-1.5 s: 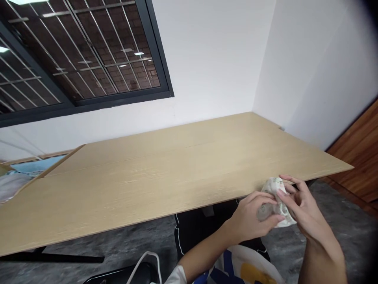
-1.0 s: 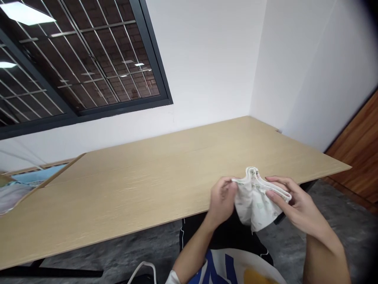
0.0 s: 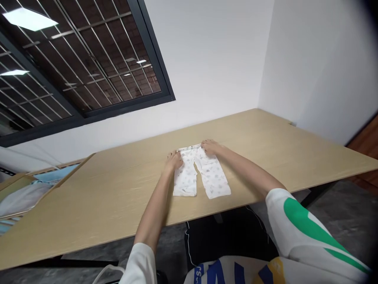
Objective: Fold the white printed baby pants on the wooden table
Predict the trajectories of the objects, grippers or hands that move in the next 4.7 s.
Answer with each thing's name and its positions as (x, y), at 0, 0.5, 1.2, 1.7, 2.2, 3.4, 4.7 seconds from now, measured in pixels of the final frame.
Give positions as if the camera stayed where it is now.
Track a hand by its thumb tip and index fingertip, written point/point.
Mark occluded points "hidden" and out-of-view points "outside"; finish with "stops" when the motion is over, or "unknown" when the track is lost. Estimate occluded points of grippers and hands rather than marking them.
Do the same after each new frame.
white printed baby pants: (200, 168) (200, 169) (198, 169) (189, 174) (185, 178) (184, 174) (185, 177)
left hand: (181, 161)/(181, 154) (190, 160)/(188, 159) (230, 186)/(230, 187) (201, 184)/(203, 194) (172, 201)/(174, 207) (172, 197)/(175, 196) (200, 208)/(194, 198)
right hand: (207, 151)/(202, 150) (205, 148)/(202, 144) (207, 145)/(207, 144) (193, 140)/(193, 138) (177, 152)/(175, 150) (190, 189)/(189, 192) (183, 180)/(177, 172)

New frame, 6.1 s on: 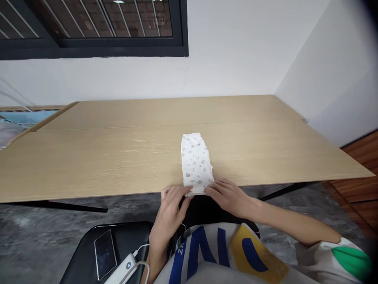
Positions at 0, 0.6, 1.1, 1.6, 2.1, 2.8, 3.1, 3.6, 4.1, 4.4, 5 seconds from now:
white printed baby pants: (196, 163) (194, 149) (195, 149) (195, 150) (194, 148) (200, 167) (198, 160) (200, 158) (201, 159) (200, 159) (198, 149)
left hand: (189, 196)/(194, 189) (202, 171)/(195, 161) (207, 172)/(195, 166) (207, 172)/(199, 160) (188, 162)/(189, 162) (194, 188)/(192, 175) (188, 163)/(182, 155) (200, 165)/(198, 152) (196, 168)/(189, 155) (200, 172)/(194, 158) (193, 158)/(186, 150)
right hand: (212, 194)/(203, 194) (196, 133)/(193, 134) (184, 168)/(174, 163) (186, 148)/(179, 140) (193, 146)/(191, 142) (212, 170)/(210, 169) (208, 155)/(209, 155) (198, 163)/(194, 150) (208, 164)/(208, 147) (208, 170)/(203, 153) (201, 139)/(202, 130)

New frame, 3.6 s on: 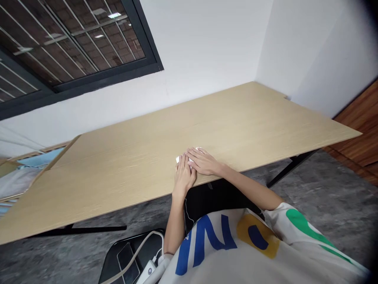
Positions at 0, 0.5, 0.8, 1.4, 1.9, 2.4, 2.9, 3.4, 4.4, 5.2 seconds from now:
white printed baby pants: (191, 158) (192, 159) (191, 160) (188, 150) (185, 153) (186, 151) (186, 151) (187, 152) (317, 186) (230, 170)
left hand: (192, 165)/(188, 154) (189, 168)/(182, 158) (194, 171)/(186, 159) (183, 160)/(177, 154) (198, 163)/(190, 157) (198, 164)/(190, 158) (184, 157)/(179, 154) (185, 158)/(184, 162) (319, 205)/(313, 185) (202, 146)/(203, 145)
right hand: (189, 163)/(184, 153) (199, 162)/(197, 147) (200, 168)/(192, 153) (188, 141)/(188, 133) (177, 153)/(172, 147) (182, 154)/(176, 150) (186, 144)/(182, 139) (188, 147)/(186, 144) (318, 162)/(323, 160) (272, 152)/(269, 152)

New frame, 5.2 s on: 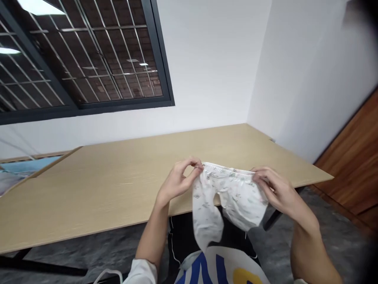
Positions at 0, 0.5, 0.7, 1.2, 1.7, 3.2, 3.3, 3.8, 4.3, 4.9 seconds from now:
white printed baby pants: (223, 194) (195, 185) (195, 182) (190, 176) (190, 177) (177, 183) stops
left hand: (202, 169)/(202, 168) (168, 157)/(169, 158) (168, 158)/(171, 158) (180, 161)/(177, 157) (228, 199)/(220, 197) (160, 210)/(160, 218) (160, 210)/(159, 218) (186, 217)/(184, 208) (185, 217)/(181, 206) (182, 215)/(182, 206)
right hand: (258, 182)/(255, 182) (217, 157)/(215, 155) (211, 153)/(206, 155) (200, 156)/(197, 155) (200, 153)/(200, 153) (171, 156)/(171, 153) (169, 156)/(168, 153) (161, 213)/(150, 207) (168, 179)/(166, 172) (173, 165)/(173, 157)

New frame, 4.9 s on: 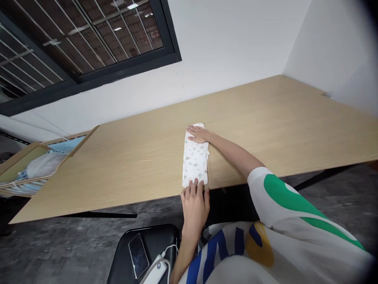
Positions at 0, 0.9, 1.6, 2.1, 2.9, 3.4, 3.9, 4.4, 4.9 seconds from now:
white printed baby pants: (196, 156) (206, 156) (207, 156) (207, 156) (210, 159) (207, 151) stops
left hand: (206, 191)/(204, 182) (206, 188)/(208, 185) (199, 181)/(202, 177) (203, 190)/(206, 186) (191, 185)/(187, 177) (217, 173)/(211, 162) (225, 177)/(213, 168) (225, 177)/(215, 163) (204, 166)/(206, 166)
right hand: (188, 138)/(187, 129) (221, 184)/(216, 178) (219, 179)/(215, 177) (222, 188)/(221, 185) (222, 161)/(216, 161) (210, 134)/(208, 135) (197, 171)/(188, 166) (200, 148)/(194, 141) (215, 168)/(211, 156)

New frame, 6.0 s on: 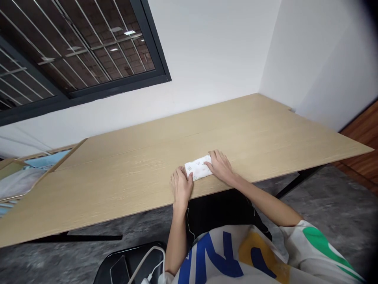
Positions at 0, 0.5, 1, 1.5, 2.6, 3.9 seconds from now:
white printed baby pants: (198, 168) (199, 168) (199, 167) (197, 164) (194, 163) (308, 209)
left hand: (189, 173)/(183, 167) (197, 175)/(194, 165) (199, 177)/(196, 166) (193, 171)/(186, 166) (199, 176)/(196, 169) (321, 242)/(306, 211)
right hand: (206, 161)/(207, 155) (204, 173)/(200, 160) (210, 173)/(200, 161) (198, 151)/(196, 145) (194, 161)/(190, 152) (300, 182)/(301, 176)

